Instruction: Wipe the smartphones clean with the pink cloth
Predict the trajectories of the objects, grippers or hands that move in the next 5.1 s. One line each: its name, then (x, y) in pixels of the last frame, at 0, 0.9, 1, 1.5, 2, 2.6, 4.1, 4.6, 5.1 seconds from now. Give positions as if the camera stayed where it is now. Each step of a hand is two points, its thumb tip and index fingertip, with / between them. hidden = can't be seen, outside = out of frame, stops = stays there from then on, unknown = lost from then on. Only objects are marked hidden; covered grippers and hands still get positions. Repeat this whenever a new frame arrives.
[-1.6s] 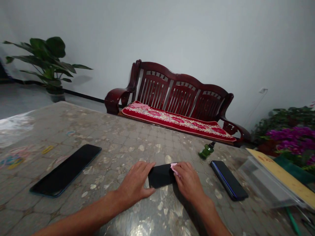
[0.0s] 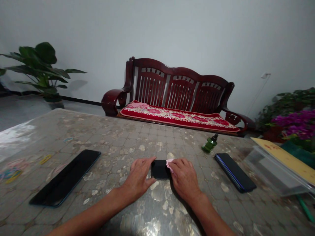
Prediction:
small pink cloth: (170, 163) (173, 162) (171, 163) (171, 163) (173, 165) (176, 164) stops
left hand: (150, 178)/(157, 159) (155, 174)/(158, 156) (154, 174)/(158, 156) (155, 175)/(158, 157) (155, 175)/(159, 160) (155, 174)/(158, 159) stops
right hand: (172, 168)/(167, 165) (174, 165)/(171, 164) (172, 167)/(170, 165) (172, 168)/(169, 166) (174, 169)/(171, 167) (177, 168)/(175, 166) (176, 170)/(173, 167) (176, 170)/(173, 168) (178, 171)/(174, 170)

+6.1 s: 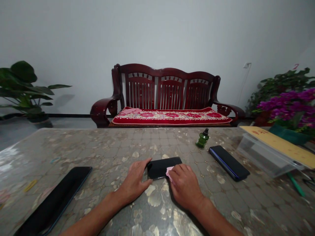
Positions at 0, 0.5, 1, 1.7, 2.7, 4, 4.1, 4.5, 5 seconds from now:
small pink cloth: (169, 172) (167, 175) (171, 171) (173, 169) (170, 159) (159, 163) (159, 163) (153, 163) (150, 169)
right hand: (171, 178)/(168, 177) (168, 181)/(165, 180) (173, 179)/(170, 177) (175, 175)/(172, 174) (171, 163)/(168, 162) (160, 169)/(157, 167) (159, 168)/(157, 166) (153, 168)/(152, 168) (152, 174)/(150, 175)

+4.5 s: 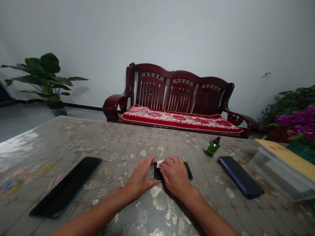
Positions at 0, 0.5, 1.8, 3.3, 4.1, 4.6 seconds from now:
small pink cloth: (160, 164) (157, 170) (169, 169) (176, 170) (175, 174) (160, 176)
right hand: (160, 169)/(159, 169) (159, 175)/(157, 176) (171, 175)/(167, 172) (177, 175)/(173, 176) (175, 179)/(173, 179) (161, 184)/(157, 181)

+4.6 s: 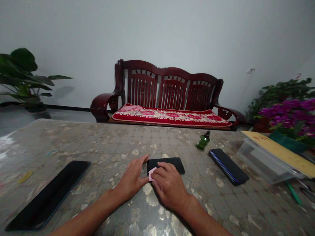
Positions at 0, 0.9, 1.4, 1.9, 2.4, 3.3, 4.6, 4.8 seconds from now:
rose-gold smartphone with black screen: (165, 167) (163, 167) (164, 167) (163, 153) (162, 156) (165, 168) (166, 171) (165, 171)
small pink cloth: (153, 174) (172, 160) (176, 156) (189, 150) (189, 149) (182, 151) (170, 158) (172, 158)
left hand: (149, 176)/(149, 157) (147, 178)/(152, 162) (150, 176)/(154, 166) (150, 149)/(152, 150) (154, 157)/(153, 156) (163, 181)/(156, 171) (154, 189)/(163, 175) (153, 190)/(164, 177)
right hand: (153, 182)/(150, 179) (172, 165)/(169, 165) (176, 155)/(170, 153) (193, 148)/(188, 148) (191, 147)/(187, 148) (184, 149)/(178, 150) (174, 158)/(168, 155) (175, 157)/(169, 156)

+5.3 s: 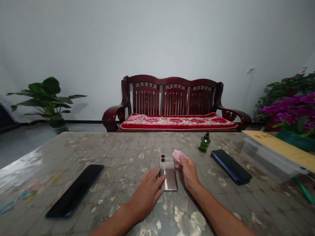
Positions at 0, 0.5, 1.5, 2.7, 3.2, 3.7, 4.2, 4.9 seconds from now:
small pink cloth: (178, 155) (171, 161) (168, 162) (169, 159) (170, 159) (170, 160) (168, 155) (161, 158)
left hand: (158, 190)/(166, 177) (158, 190)/(168, 179) (159, 192)/(169, 182) stops
right hand: (181, 154)/(176, 154) (175, 164)/(168, 160) (170, 165)/(168, 168) (170, 161)/(169, 163) (172, 162)/(170, 165) (171, 162)/(170, 165) (168, 155)/(168, 159) (164, 159)/(161, 162)

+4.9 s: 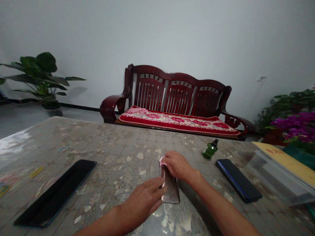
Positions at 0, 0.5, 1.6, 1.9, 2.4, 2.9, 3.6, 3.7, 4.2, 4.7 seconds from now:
small pink cloth: (162, 161) (165, 162) (165, 170) (164, 171) (170, 167) (171, 167) (171, 173) (171, 168) stops
left hand: (162, 200)/(170, 192) (162, 201)/(170, 192) (163, 201)/(169, 194) (164, 200)/(171, 194) (164, 200)/(170, 195) (164, 200)/(170, 195) (165, 200)/(170, 196) (165, 201)/(168, 198) stops
right hand: (165, 163)/(162, 166) (168, 163)/(166, 168) (168, 173)/(164, 175) (167, 174)/(164, 176) (173, 171)/(170, 174) (175, 171)/(172, 175) (173, 175)/(171, 179) (173, 172)/(170, 174) (173, 171)/(169, 174) (173, 170)/(169, 171)

